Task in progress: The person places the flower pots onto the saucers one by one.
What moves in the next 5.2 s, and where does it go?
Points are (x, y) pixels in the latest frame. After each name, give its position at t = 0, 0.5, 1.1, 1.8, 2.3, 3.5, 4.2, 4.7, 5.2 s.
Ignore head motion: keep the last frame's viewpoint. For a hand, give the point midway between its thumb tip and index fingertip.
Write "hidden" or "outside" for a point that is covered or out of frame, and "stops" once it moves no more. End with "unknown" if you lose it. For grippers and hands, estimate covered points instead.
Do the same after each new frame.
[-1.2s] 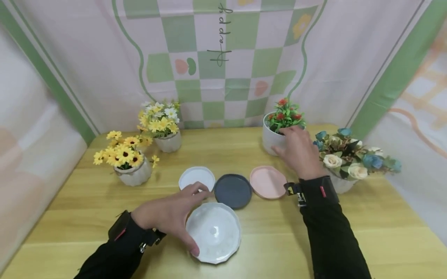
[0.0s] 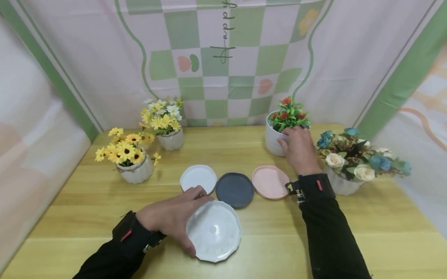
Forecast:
white pot with red flowers: (286, 129) (285, 130) (274, 132) (260, 134) (253, 136) (244, 140) (244, 140) (246, 139) (242, 141)
large white saucer: (214, 231) (211, 224) (209, 217) stops
small white saucer: (198, 179) (197, 178) (195, 174) (183, 175) stops
dark gray saucer: (234, 190) (234, 187) (233, 183) (229, 182) stops
left hand: (216, 228) (214, 221) (211, 214) stops
right hand: (290, 137) (287, 137) (278, 140) (265, 145) (259, 147) (251, 153) (252, 153) (256, 149) (253, 152)

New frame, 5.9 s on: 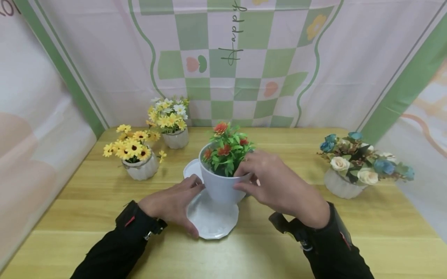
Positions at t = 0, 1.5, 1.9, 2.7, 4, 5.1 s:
white pot with red flowers: (226, 166) (208, 195) (208, 196) (208, 196) (212, 184) (215, 170)
large white saucer: (212, 215) (212, 221) (212, 222) (212, 223) (213, 210) (216, 197)
small white saucer: (193, 170) (193, 170) (193, 170) (193, 170) (192, 159) (190, 155)
dark gray saucer: (238, 178) (238, 178) (238, 178) (238, 178) (242, 167) (248, 161)
left hand: (215, 208) (210, 201) (212, 201) (210, 201) (213, 191) (215, 179)
right hand: (245, 187) (233, 217) (241, 203) (236, 209) (240, 204) (242, 196)

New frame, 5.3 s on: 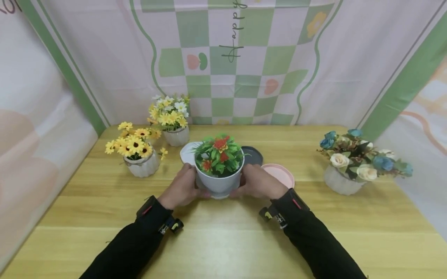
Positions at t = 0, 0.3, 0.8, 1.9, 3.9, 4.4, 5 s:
white pot with red flowers: (219, 165) (224, 160) (229, 152) (236, 141) stops
large white saucer: (219, 191) (223, 186) (229, 178) (235, 165) (236, 161) stops
dark gray saucer: (251, 157) (255, 153) (260, 150) (265, 145) (268, 144) stops
left hand: (219, 178) (222, 176) (227, 172) (232, 162) (284, 181) (283, 179) (276, 180)
right hand: (244, 193) (246, 186) (251, 179) (255, 170) (382, 174) (357, 168) unknown

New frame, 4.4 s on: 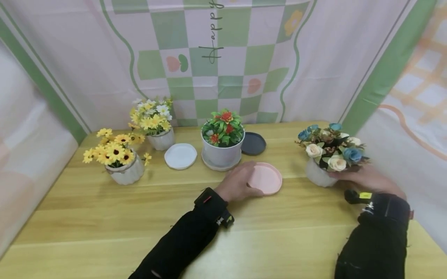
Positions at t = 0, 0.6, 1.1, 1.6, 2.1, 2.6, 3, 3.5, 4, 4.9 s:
pink saucer: (264, 178) (256, 179) (253, 181) (246, 187) (238, 191) (226, 194) (223, 194) stops
pot with blue and cream roses: (328, 155) (325, 154) (323, 153) (323, 154) (323, 154) (322, 154) (322, 154) (322, 154) (320, 156) (306, 159)
left hand: (268, 177) (262, 179) (258, 183) (252, 187) (244, 192) (233, 194) (228, 194) stops

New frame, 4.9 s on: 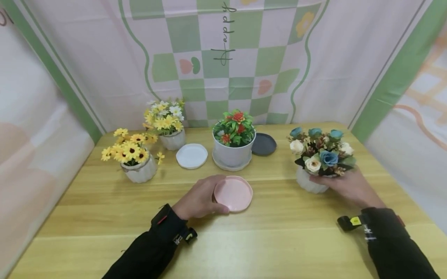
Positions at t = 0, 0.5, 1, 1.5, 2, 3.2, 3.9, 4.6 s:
pink saucer: (233, 194) (233, 193) (233, 193) (233, 193) (233, 193) (232, 194) (233, 204) (233, 204)
pot with blue and cream roses: (318, 160) (307, 163) (300, 166) (291, 170) (283, 173) (260, 172) (232, 175) (230, 175)
right hand: (325, 162) (316, 165) (308, 167) (298, 173) (289, 178) (267, 178) (240, 179) (238, 180)

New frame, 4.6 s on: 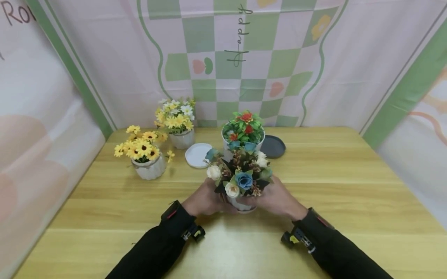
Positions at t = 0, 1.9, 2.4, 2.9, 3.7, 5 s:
white pot with red flowers: (243, 135) (246, 127) (244, 120) (242, 114) (241, 110) (241, 109)
pink saucer: (242, 206) (243, 194) (243, 181) (242, 173) (241, 165) (242, 163)
pot with blue and cream roses: (240, 177) (244, 165) (244, 154) (243, 146) (242, 139) (242, 140)
right hand: (247, 182) (260, 181) (258, 171) (258, 170) (258, 164) (272, 150)

